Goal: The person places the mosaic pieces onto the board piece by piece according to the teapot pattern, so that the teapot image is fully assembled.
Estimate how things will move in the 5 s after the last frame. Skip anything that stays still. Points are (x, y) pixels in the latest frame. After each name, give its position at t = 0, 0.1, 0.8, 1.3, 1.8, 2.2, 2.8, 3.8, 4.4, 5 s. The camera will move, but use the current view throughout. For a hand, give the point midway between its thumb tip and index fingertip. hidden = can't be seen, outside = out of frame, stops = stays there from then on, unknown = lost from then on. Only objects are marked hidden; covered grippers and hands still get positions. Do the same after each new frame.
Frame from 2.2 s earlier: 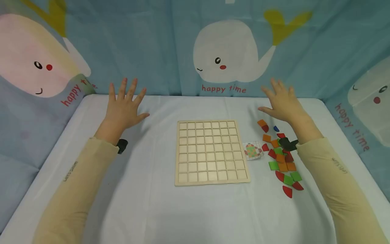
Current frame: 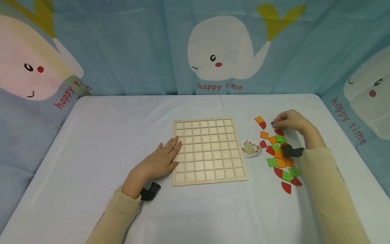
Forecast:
blue semicircle piece: (273, 124) (273, 123) (264, 114) (247, 112) (225, 116) (207, 122) (205, 128) stops
right hand: (272, 124) (272, 123) (264, 113) (246, 111) (223, 116) (206, 121) (202, 126) (203, 125) (232, 123) (265, 122)

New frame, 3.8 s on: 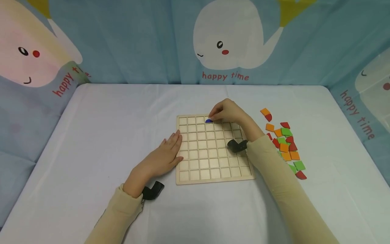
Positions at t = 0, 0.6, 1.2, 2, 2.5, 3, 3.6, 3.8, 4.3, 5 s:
red quarter-circle piece: (269, 117) (269, 117) (269, 117) (269, 117) (269, 117) (269, 117) (273, 117) (276, 113) (277, 109) (269, 108)
right hand: (207, 117) (238, 116) (272, 115) (275, 117) (270, 115) (267, 116) (270, 117) (274, 114) (274, 109) (266, 108)

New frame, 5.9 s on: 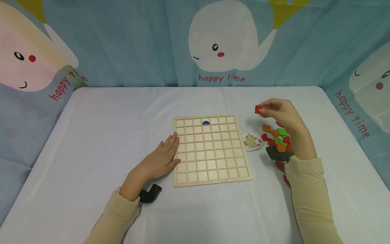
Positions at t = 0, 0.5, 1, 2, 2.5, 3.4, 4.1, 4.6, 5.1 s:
red quarter-circle piece: (258, 109) (248, 112) (227, 115) (202, 124) (200, 127) (197, 129) stops
right hand: (256, 108) (246, 111) (225, 113) (200, 122) (197, 124) (193, 127) (194, 126) (196, 125) (191, 127)

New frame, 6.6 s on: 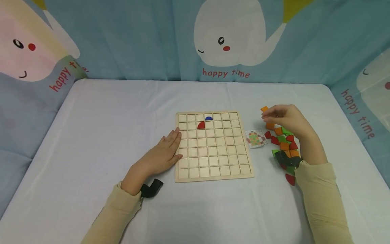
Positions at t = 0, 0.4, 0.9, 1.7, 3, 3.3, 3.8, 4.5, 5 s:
orange square piece: (270, 126) (270, 126) (270, 126) (270, 125) (270, 123) (270, 122) (268, 121) (254, 117) (236, 116)
right hand: (261, 117) (268, 117) (271, 121) (270, 125) (268, 124) (267, 122) (266, 121) (251, 117) (232, 116)

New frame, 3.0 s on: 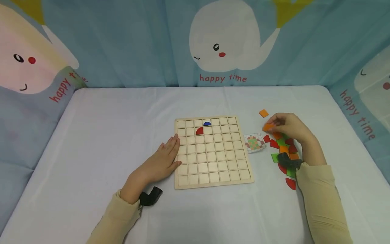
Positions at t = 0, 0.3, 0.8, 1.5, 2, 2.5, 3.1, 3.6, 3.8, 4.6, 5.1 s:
orange square piece: (268, 127) (268, 126) (266, 125) (251, 121) (233, 121) (218, 122) (209, 129) stops
right hand: (267, 127) (265, 126) (264, 125) (248, 121) (230, 120) (215, 121) (206, 126) (206, 127) (206, 126) (207, 124) (220, 118)

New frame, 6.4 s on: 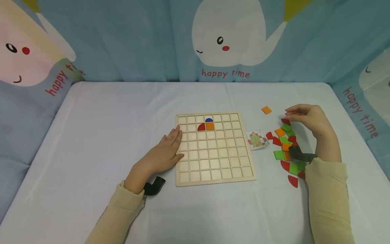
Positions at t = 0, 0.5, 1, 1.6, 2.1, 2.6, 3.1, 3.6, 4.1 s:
red quarter-circle piece: (286, 121) (286, 121) (286, 121) (286, 121) (285, 121) (286, 120) (290, 118) (291, 114) (287, 112)
right hand: (285, 113) (287, 116) (286, 117) (285, 119) (284, 120) (285, 121) (287, 119) (289, 114) (288, 111)

